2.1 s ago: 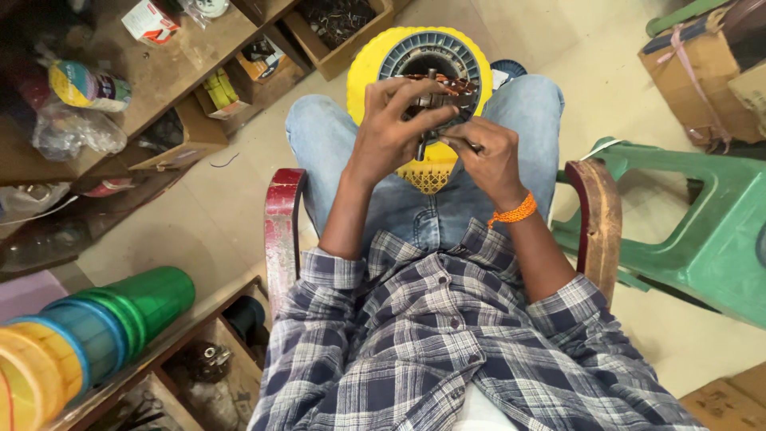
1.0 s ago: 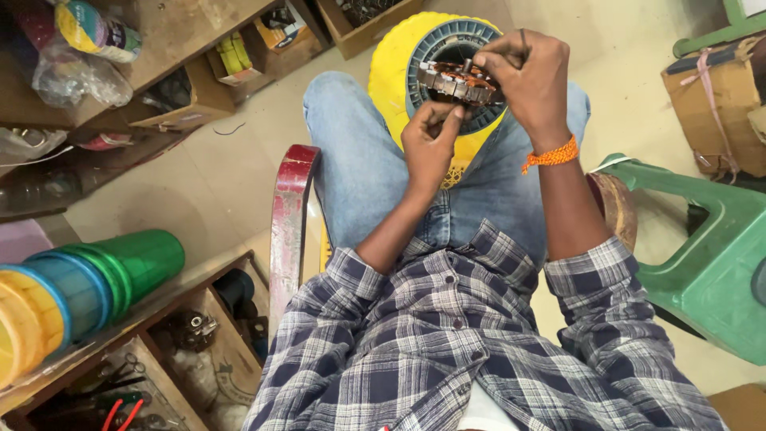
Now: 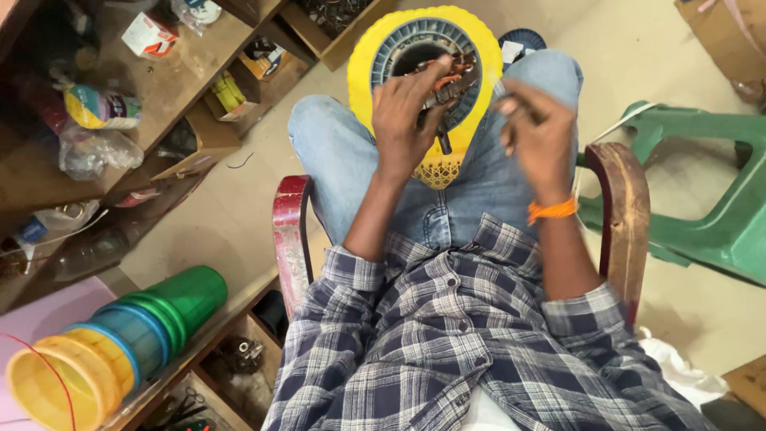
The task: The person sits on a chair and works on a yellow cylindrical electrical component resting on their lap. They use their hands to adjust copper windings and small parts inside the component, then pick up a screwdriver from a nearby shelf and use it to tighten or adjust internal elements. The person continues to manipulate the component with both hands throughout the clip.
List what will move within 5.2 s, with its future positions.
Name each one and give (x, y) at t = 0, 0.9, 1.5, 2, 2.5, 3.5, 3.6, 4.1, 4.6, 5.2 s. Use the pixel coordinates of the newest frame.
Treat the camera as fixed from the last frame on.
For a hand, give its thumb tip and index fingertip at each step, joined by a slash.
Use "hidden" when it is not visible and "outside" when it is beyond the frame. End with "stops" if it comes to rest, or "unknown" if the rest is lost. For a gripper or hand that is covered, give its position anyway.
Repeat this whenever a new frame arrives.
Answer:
thin metal screwdriver-like tool: (515, 120) (450, 122) (448, 119) (443, 115) (443, 110) (445, 121) (444, 121) (444, 121) (449, 129) (454, 128)
left hand: (449, 106)/(439, 60) (436, 103)/(435, 76) (436, 107)/(432, 80) (432, 108)/(429, 80) (433, 108)/(429, 79) (436, 111)/(431, 80) (437, 111)/(432, 80) (437, 114)/(432, 80) (441, 121)/(438, 84) (443, 120)/(440, 86)
right hand: (510, 100)/(507, 83) (452, 131)/(446, 113) (449, 128)/(446, 107) (444, 123)/(443, 106) (442, 115)/(448, 96) (451, 131)/(440, 119) (451, 131)/(440, 119) (450, 131)/(440, 119) (456, 138)/(445, 129) (457, 137)/(450, 129)

